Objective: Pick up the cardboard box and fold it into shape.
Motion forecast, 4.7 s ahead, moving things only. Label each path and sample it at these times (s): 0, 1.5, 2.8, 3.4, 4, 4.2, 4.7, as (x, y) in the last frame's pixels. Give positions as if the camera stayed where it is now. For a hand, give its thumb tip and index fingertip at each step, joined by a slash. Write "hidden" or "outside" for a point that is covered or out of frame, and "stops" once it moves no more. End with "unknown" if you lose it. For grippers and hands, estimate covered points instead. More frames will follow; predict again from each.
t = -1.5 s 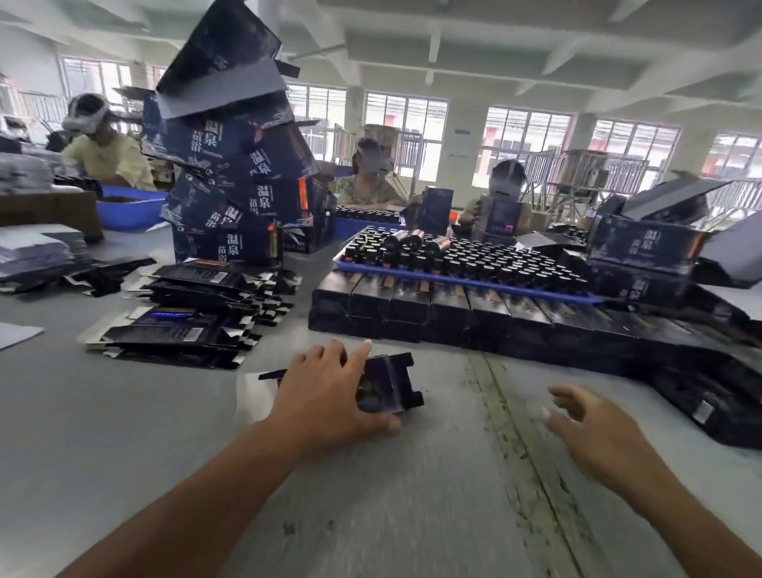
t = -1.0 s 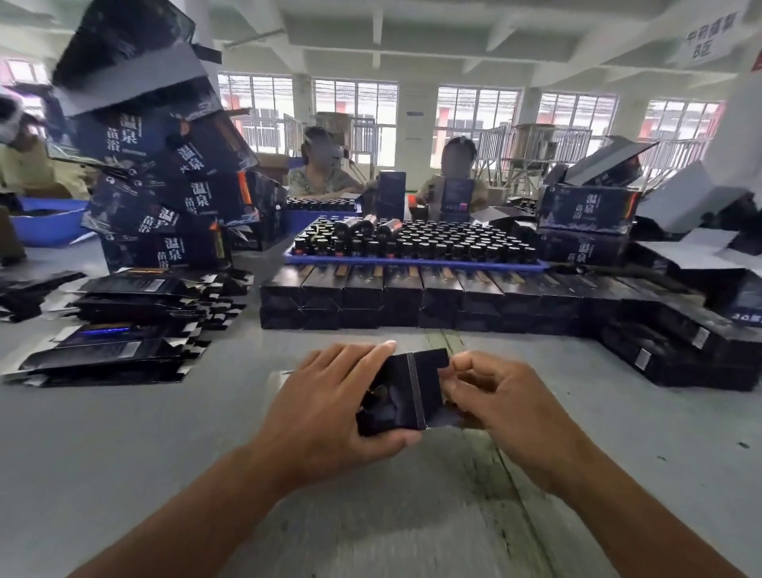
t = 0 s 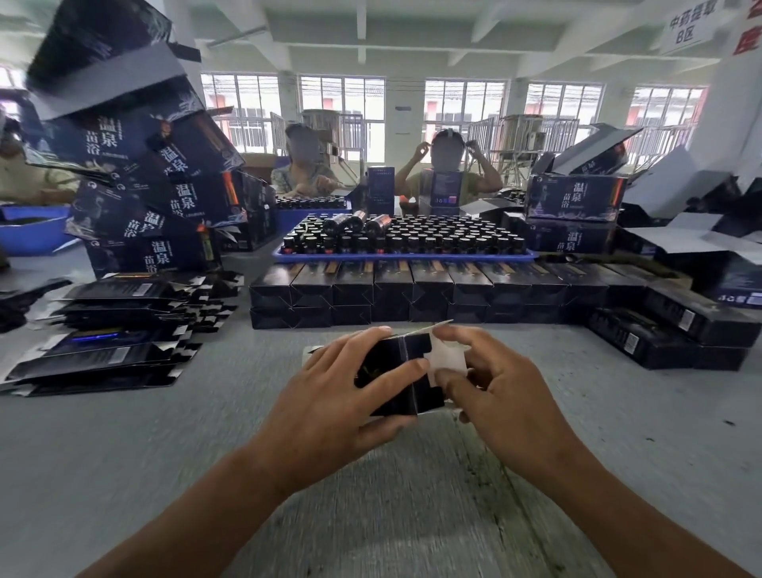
small dark printed cardboard box: (381, 373) (383, 366) (395, 372) (403, 376) stops
left hand: (405, 416)/(411, 351) (389, 408)/(400, 358) (410, 416)/(402, 325) (420, 420)/(410, 328) stops
right hand: (438, 370)/(429, 330) (416, 392)/(414, 341) (430, 368)/(426, 352) (432, 367)/(431, 357) (432, 369)/(430, 355) (433, 368)/(428, 358) (432, 368)/(433, 363)

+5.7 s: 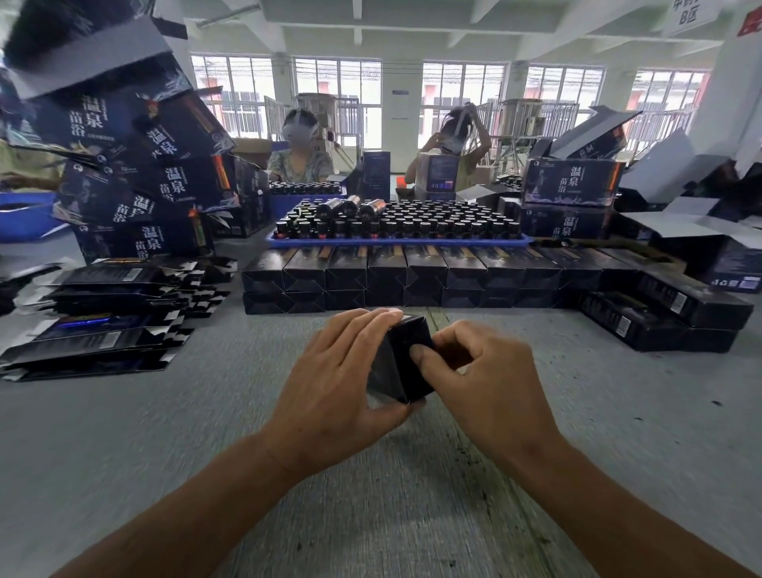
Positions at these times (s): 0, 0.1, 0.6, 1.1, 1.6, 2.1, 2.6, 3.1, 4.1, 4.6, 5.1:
small dark printed cardboard box: (395, 358) (395, 357) (368, 330) (385, 348) (405, 366) (403, 366) (404, 371) (404, 371) (406, 373) (406, 372) (394, 347)
left hand: (422, 401)/(394, 315) (420, 400)/(392, 314) (402, 402)/(428, 331) (370, 326)/(379, 310) (405, 364)/(380, 315) (382, 338)/(383, 295) (370, 327)/(387, 305) (374, 320)/(389, 310) (372, 313)/(383, 277) (379, 328)/(385, 307) (378, 340)/(364, 288)
right hand: (417, 347)/(424, 351) (417, 348)/(423, 352) (395, 370)/(422, 295) (402, 400)/(404, 366) (425, 349)/(438, 301) (426, 344)/(446, 287) (448, 322)/(427, 287) (445, 322)/(427, 301) (455, 315)/(440, 294) (444, 328)/(431, 314) (407, 368)/(425, 289)

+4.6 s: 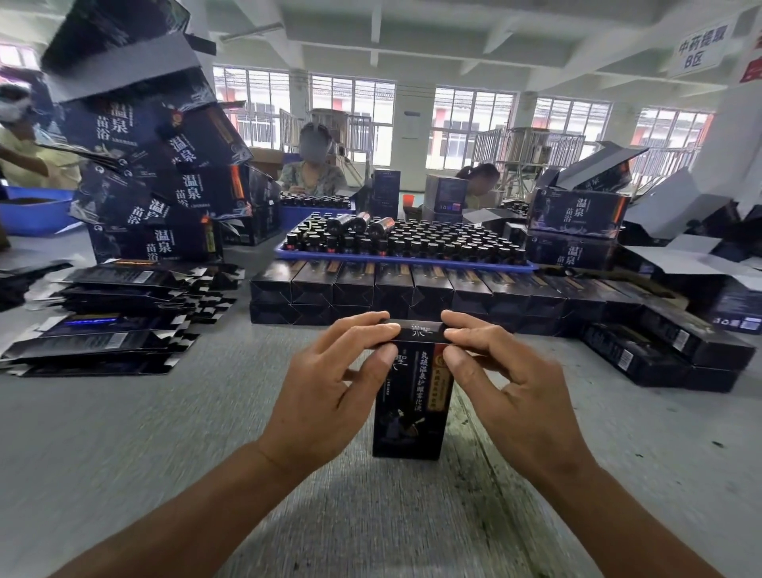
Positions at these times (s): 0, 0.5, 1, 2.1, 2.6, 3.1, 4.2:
small dark printed cardboard box: (413, 394) (408, 358) (479, 334) (643, 322) hidden hidden hidden
left hand: (389, 348)/(396, 327) (387, 360)/(377, 308) (374, 379)/(362, 332) (383, 395)/(388, 373) unknown
right hand: (454, 353)/(441, 338) (413, 389)/(436, 312) (451, 383)/(461, 340) (624, 349)/(649, 322) unknown

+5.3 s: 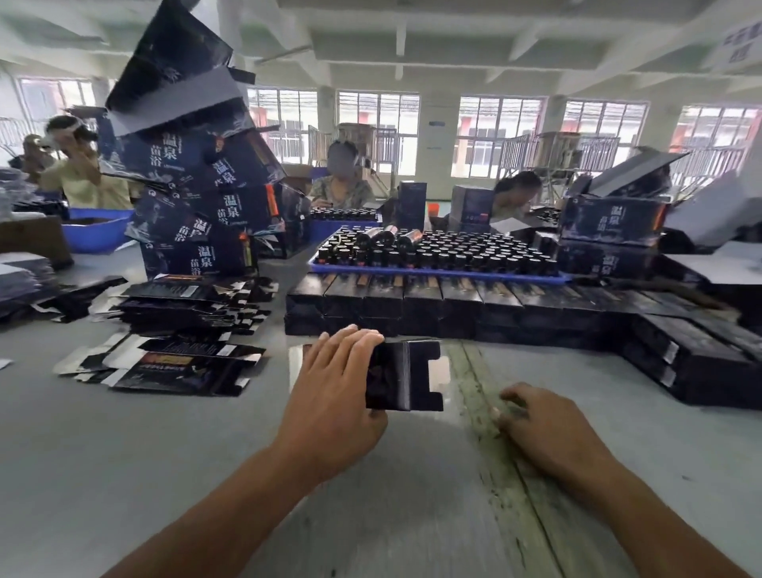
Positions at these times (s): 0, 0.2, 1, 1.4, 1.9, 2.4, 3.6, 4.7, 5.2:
small dark printed cardboard box: (371, 375) (373, 378) (392, 385) (400, 379) (398, 383) (397, 385) (391, 382) (405, 391) (404, 388)
left hand: (381, 408)/(379, 338) (377, 416)/(377, 343) (425, 434)/(406, 339) (418, 423)/(429, 362) (406, 426)/(420, 376) (404, 422)/(418, 381) (404, 415)/(415, 379) (422, 429)/(424, 350) (419, 423)/(417, 342)
right hand: (493, 406)/(493, 396) (459, 391)/(466, 397) (445, 390)/(440, 355) (446, 382)/(445, 347) (444, 385)/(458, 357) (449, 387)/(436, 356) (437, 408)/(434, 357) (439, 390)/(439, 377) (441, 389)/(441, 368)

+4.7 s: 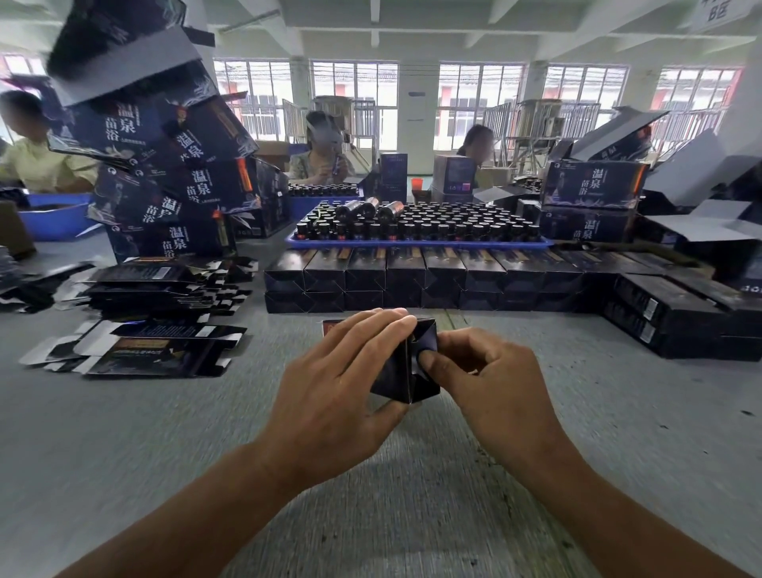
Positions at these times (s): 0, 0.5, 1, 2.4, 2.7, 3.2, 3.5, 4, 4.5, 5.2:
small dark printed cardboard box: (388, 358) (387, 355) (412, 323) (405, 371) (403, 372) (405, 377) stops
left hand: (407, 395)/(405, 315) (404, 389)/(398, 307) (374, 340)/(351, 286) (383, 340)/(373, 290) (383, 340)/(385, 298) (377, 331)/(391, 313) (376, 330)/(389, 315) (376, 331)/(388, 316) (378, 333)/(390, 316) (375, 319)/(371, 303)
right hand: (423, 355)/(421, 342) (424, 354)/(423, 333) (430, 372)/(439, 339) (433, 353)/(443, 306) (440, 340)/(436, 289) (450, 327)/(426, 301) (446, 332)/(454, 286) (456, 318)/(435, 311) (459, 309)/(437, 296) (451, 324)/(436, 306)

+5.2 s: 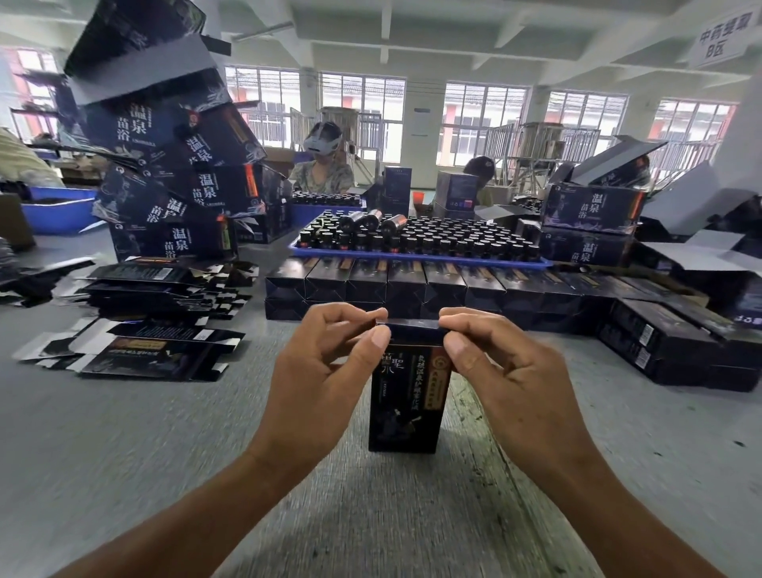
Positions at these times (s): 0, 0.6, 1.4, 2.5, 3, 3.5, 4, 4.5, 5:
small dark printed cardboard box: (408, 393) (408, 387) (459, 326) (604, 329) (597, 338) (589, 348) stops
small dark printed cardboard box: (148, 356) (148, 356) hidden hidden hidden hidden (306, 399) (357, 386) (376, 373)
left hand: (380, 332)/(375, 316) (382, 350)/(388, 320) (369, 355)/(347, 316) (398, 409)/(403, 392) unknown
right hand: (453, 341)/(439, 322) (446, 348)/(433, 327) (434, 379)/(446, 329) (590, 360)/(605, 337) unknown

